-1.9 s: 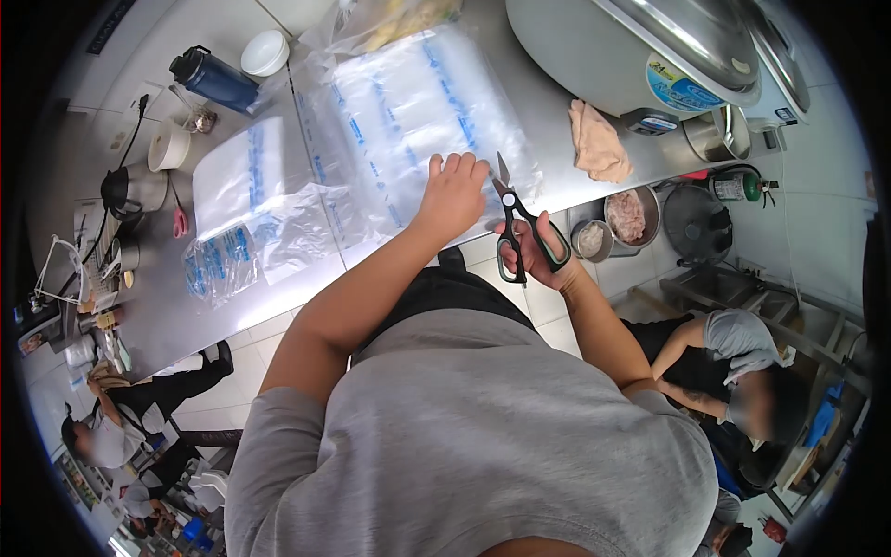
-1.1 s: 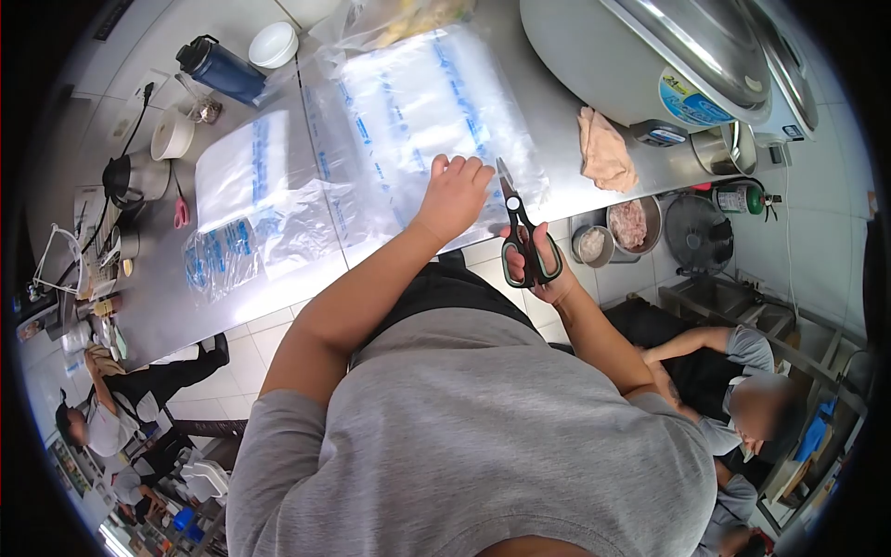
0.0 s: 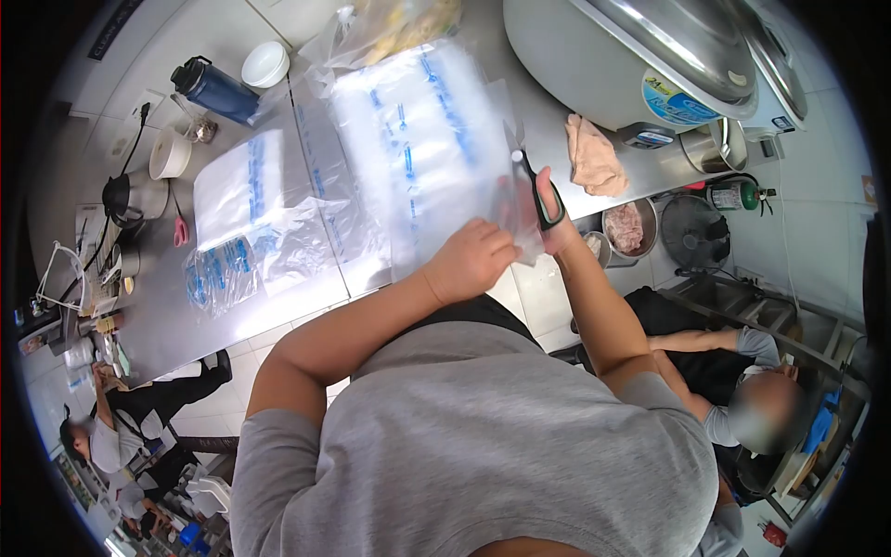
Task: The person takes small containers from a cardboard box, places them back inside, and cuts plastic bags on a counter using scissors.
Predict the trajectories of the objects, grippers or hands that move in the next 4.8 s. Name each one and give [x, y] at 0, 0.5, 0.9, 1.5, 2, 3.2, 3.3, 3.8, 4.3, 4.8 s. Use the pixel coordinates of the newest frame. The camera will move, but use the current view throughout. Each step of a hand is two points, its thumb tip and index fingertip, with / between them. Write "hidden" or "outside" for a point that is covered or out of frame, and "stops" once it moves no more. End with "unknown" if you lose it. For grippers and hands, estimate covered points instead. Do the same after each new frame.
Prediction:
black-handled kitchen scissors: [525, 174] [488, 137] [510, 138] [507, 109] [538, 144] [515, 156] [483, 163] [408, 217] [340, 250] [352, 238]
clear plastic bag with blue print: [445, 178] [423, 160] [431, 167] [438, 174] [426, 139] stops
clear plastic bag with blue print: [312, 198] [312, 198] [312, 198] [312, 198] [312, 198] [312, 198] [312, 198] [293, 202] [294, 194] [299, 196]
left hand: [505, 258]/[514, 253] [496, 243]/[504, 235] [500, 255]/[518, 245] [506, 270]/[525, 264] [482, 197]/[492, 191] [283, 181]/[252, 169] [276, 192]/[245, 180] [315, 260]/[313, 240] [305, 238]/[301, 236] [312, 242]/[303, 239]
right hand: [549, 165]/[500, 179] [496, 134]/[470, 153] [508, 133]/[494, 151] [499, 106]/[502, 124] [521, 152]/[531, 149] [493, 178]/[518, 146] [466, 190]/[491, 154] [388, 248]/[418, 214] [313, 270]/[346, 248] [327, 255]/[357, 242]

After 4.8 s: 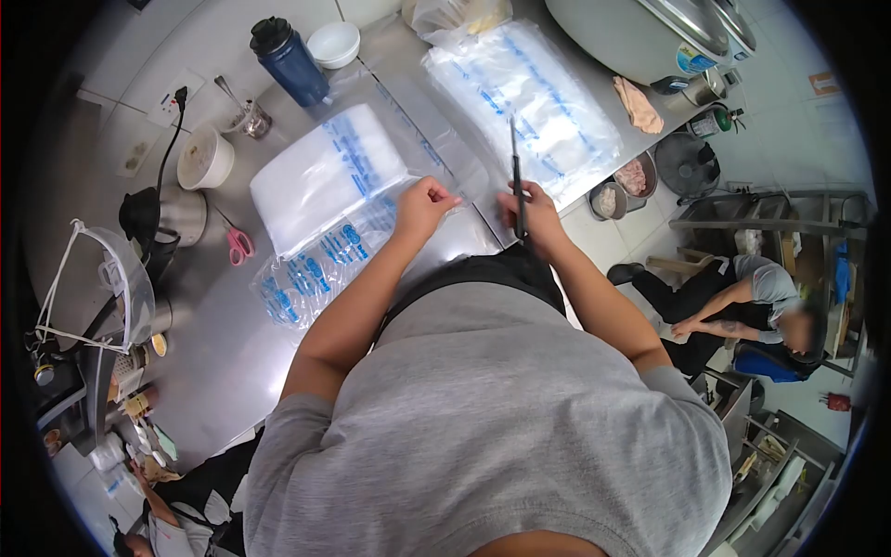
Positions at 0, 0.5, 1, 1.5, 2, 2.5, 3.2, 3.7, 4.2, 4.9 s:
black-handled kitchen scissors: [517, 181] [539, 240] [538, 229] [536, 230] [533, 226] [536, 190] [547, 92] [620, 113] [622, 121] [634, 146]
clear plastic bag with blue print: [419, 163] [426, 167] [440, 164] [441, 165] [446, 165] [466, 175] [488, 166] [526, 110] [512, 127] [538, 129]
left hand: [461, 198]/[444, 200] [482, 205]/[467, 203] [506, 205]/[501, 188] [504, 206]/[507, 205] [515, 211]/[517, 207] [545, 245]/[549, 239] [572, 263]/[570, 259] [497, 168]/[495, 156] [554, 142]/[549, 140] [576, 131]/[564, 121]
right hand: [500, 198]/[510, 189] [567, 229]/[525, 263] [564, 218]/[524, 248] [565, 213]/[520, 248] [568, 212]/[517, 246] [562, 181]/[518, 204] [533, 112]/[534, 99] [600, 120]/[613, 113] [610, 125]/[605, 127] [642, 143]/[626, 164]

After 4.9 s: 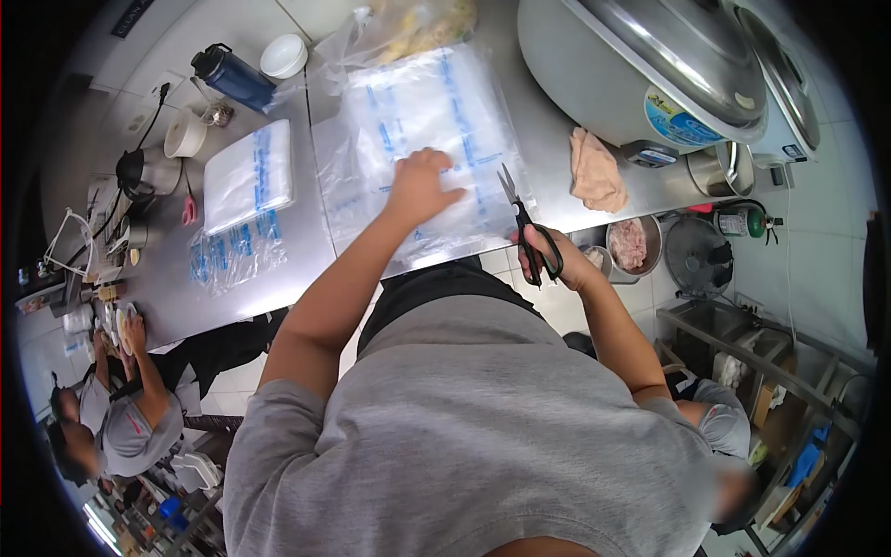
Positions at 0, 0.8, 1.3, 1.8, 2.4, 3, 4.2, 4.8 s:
black-handled kitchen scissors: [525, 224] [522, 209] [525, 209] [528, 209] [523, 196] [544, 165] [572, 235] [563, 243]
clear plastic bag with blue print: [415, 177] [418, 175] [421, 175] [419, 170] [423, 172] [448, 175] [442, 175] [440, 171]
left hand: [460, 187]/[449, 173] [497, 191]/[499, 188] [497, 186]/[497, 173] [496, 177]/[495, 174] [503, 190]/[504, 190] [519, 235]/[520, 235] [515, 210]/[513, 187] [507, 203]/[502, 203]
right hand: [527, 224]/[514, 243] [525, 205]/[513, 226] [522, 215]/[515, 227] [548, 204]/[514, 228] [528, 190]/[508, 214] [537, 152]/[530, 180] [576, 256]/[558, 247] [584, 249]/[549, 262]

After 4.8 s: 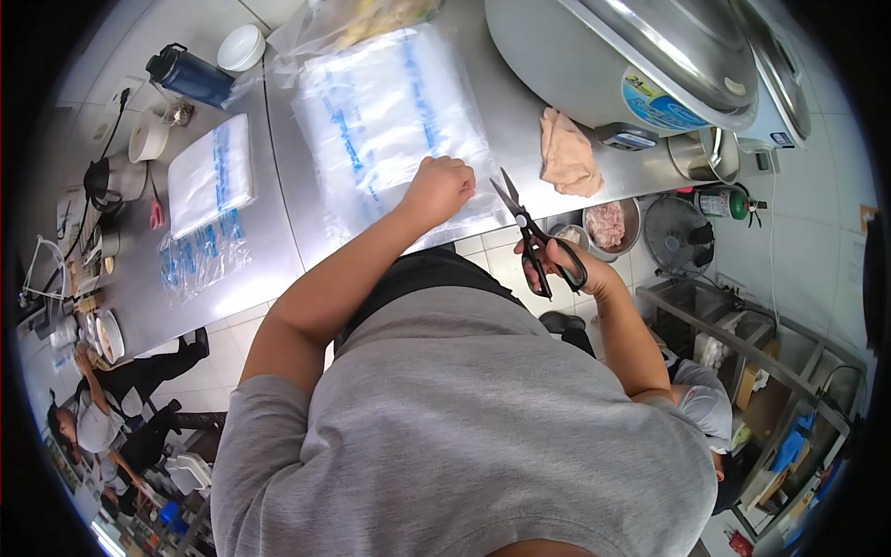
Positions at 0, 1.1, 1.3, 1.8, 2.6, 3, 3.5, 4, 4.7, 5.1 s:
black-handled kitchen scissors: [530, 234] [526, 216] [527, 217] [530, 207] [528, 241] [531, 229] [531, 236] [506, 220] [531, 259] [526, 262]
clear plastic bag with blue print: [400, 160] [400, 162] [398, 160] [397, 158] [400, 155] [401, 155] [405, 155] [407, 158] [418, 169] [424, 164]
left hand: [472, 191]/[467, 191] [492, 196]/[487, 164] [494, 184]/[489, 156] [479, 178]/[478, 175] [479, 185]/[492, 162] [481, 184]/[485, 172] [488, 194]/[493, 187] [487, 199]/[491, 194] [496, 236]/[502, 233] [488, 205]/[489, 182]
right hand: [552, 242]/[517, 253] [540, 222]/[514, 236] [545, 225]/[515, 237] [536, 217]/[523, 226] [546, 246]/[513, 260] [559, 235]/[513, 253] [563, 232]/[515, 258] [531, 221]/[487, 238] [572, 250]/[510, 277] [560, 278]/[505, 278]

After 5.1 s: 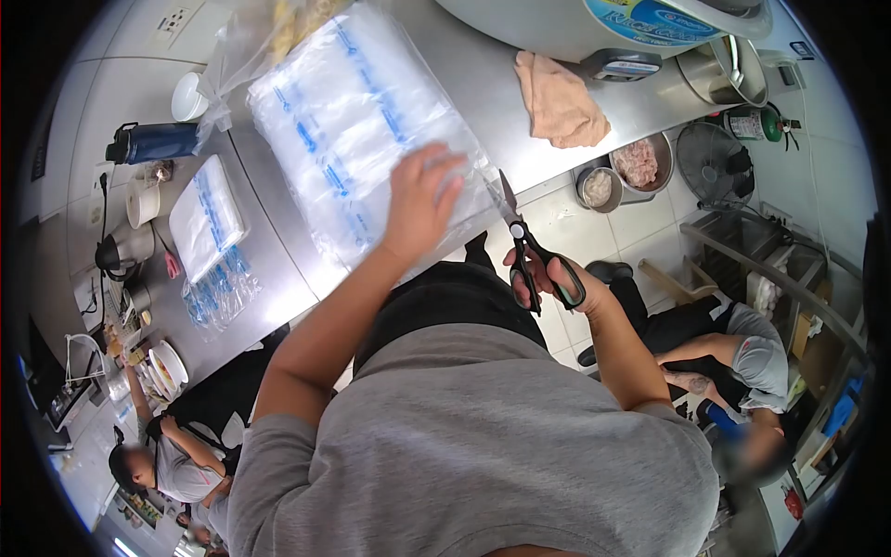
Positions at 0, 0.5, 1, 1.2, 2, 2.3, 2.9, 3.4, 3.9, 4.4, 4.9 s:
black-handled kitchen scissors: [525, 245] [516, 238] [517, 251] [510, 242] [496, 220] [495, 222] [492, 237] [485, 237] [485, 206] [464, 185] [473, 190]
clear plastic bag with blue print: [381, 162] [372, 159] [376, 165] [375, 168] [366, 171] [365, 173] [359, 177] [363, 173] [365, 176] stops
left hand: [467, 187]/[462, 160] [462, 182]/[445, 134] [453, 191]/[452, 184] [464, 199]/[462, 192] [473, 215]/[450, 164] [461, 209]/[462, 173] [451, 209]/[436, 163] [435, 189]/[432, 170] [447, 207]/[453, 198] [445, 233]/[453, 224] [444, 238]/[448, 229]
right hand: [564, 262]/[507, 263] [549, 256]/[501, 255] [540, 270]/[504, 267] [535, 257]/[496, 260] [501, 243]/[488, 240] [508, 243]/[485, 245] [537, 225]/[473, 254] [518, 243]/[468, 260] [514, 210]/[466, 233] [482, 188]/[457, 227] [504, 188]/[463, 225]

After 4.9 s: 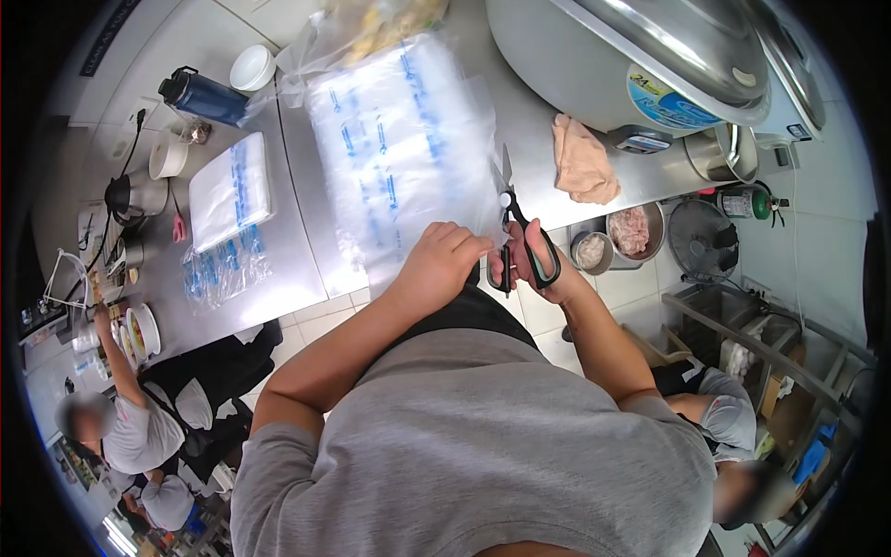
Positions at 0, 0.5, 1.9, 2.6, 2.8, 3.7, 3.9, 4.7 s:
black-handled kitchen scissors: [512, 217] [514, 221] [414, 359] [389, 317] [399, 305] [414, 28] [417, 42] [528, 109]
clear plastic bag with blue print: [420, 188] [423, 180] [354, 299] [352, 317] [356, 317] [396, 154] [404, 162] [410, 156]
left hand: [480, 253]/[485, 246] [474, 248]/[474, 238] [369, 408]/[377, 396] [366, 440]/[381, 428] [373, 451]/[383, 436] [457, 196]/[459, 189] [474, 201]/[470, 185] [363, 179]/[343, 179]
right hand: [542, 218]/[494, 246] [540, 238]/[489, 237] [415, 376]/[406, 364] [379, 353]/[396, 320] [376, 325]/[402, 298] [423, 53]/[428, 31] [432, 62]/[437, 39] [532, 136]/[550, 118]

